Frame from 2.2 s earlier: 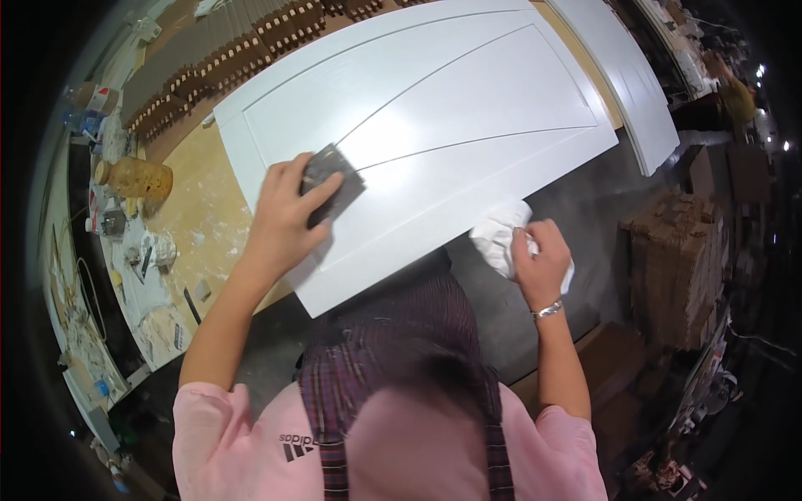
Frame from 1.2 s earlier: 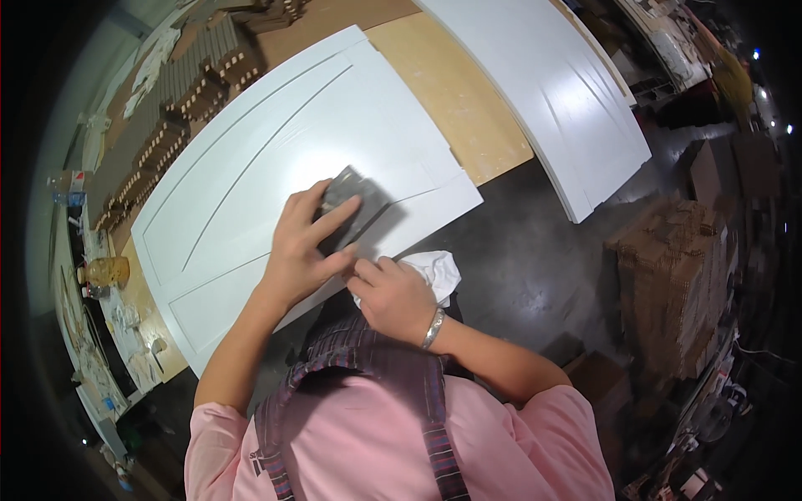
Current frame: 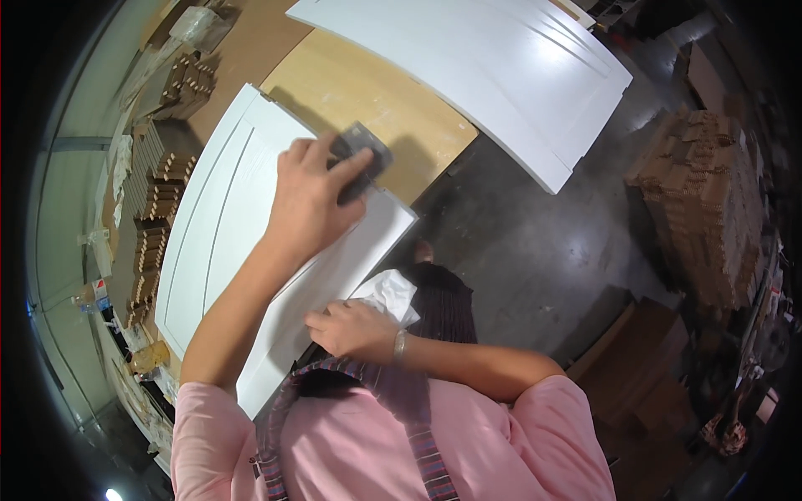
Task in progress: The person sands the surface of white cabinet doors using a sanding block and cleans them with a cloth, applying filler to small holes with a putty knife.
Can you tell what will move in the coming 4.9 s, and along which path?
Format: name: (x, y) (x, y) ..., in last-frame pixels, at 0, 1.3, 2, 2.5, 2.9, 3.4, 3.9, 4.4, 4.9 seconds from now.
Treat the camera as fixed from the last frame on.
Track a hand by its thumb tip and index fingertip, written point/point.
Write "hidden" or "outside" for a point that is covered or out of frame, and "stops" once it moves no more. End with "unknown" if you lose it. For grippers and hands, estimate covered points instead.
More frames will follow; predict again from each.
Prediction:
dark gray sanding block: (356, 160) (326, 159) (233, 92) (194, 218) (203, 258) (203, 257) (190, 245) (157, 288) (175, 269)
white wiping cloth: (387, 297) (402, 265) (405, 265) (379, 259) (238, 201) (231, 180) (272, 98) stops
left hand: (353, 208)/(373, 164) (302, 171)/(320, 133) (229, 108)/(226, 85) (202, 224)/(188, 214) (210, 268)/(195, 255) (212, 267)/(196, 253) (195, 246)/(184, 234) (167, 279)/(162, 273) (189, 288)/(173, 270)
right hand: (329, 341)/(329, 334) (330, 307)/(330, 299) (336, 307)/(326, 298) (347, 266)/(338, 262) (234, 215)/(219, 212) (222, 196)/(216, 192) (266, 101)/(270, 93) stops

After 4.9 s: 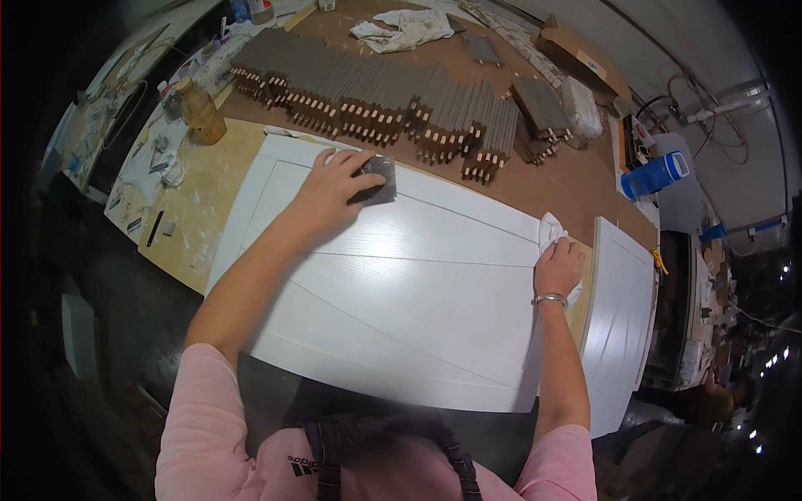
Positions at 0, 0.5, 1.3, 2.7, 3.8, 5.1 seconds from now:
dark gray sanding block: (373, 180) (480, 216) (242, 238) (209, 223) stops
white wiping cloth: (555, 248) (552, 248) (471, 321) (387, 308) (372, 313) (379, 304)
narrow metal putty knife: (159, 168) (159, 168) (159, 168) (159, 168) (218, 230) (201, 306)
left hand: (353, 204)/(376, 181) (452, 226)/(480, 211) (245, 248)/(235, 224) (188, 207)/(187, 195) (210, 251)/(219, 248) (201, 309)/(203, 296)
right hand: (552, 245)/(558, 245) (550, 246)/(555, 246) (462, 328)/(462, 325) (402, 323)/(405, 311) (374, 317)/(376, 305) (376, 310)/(382, 301)

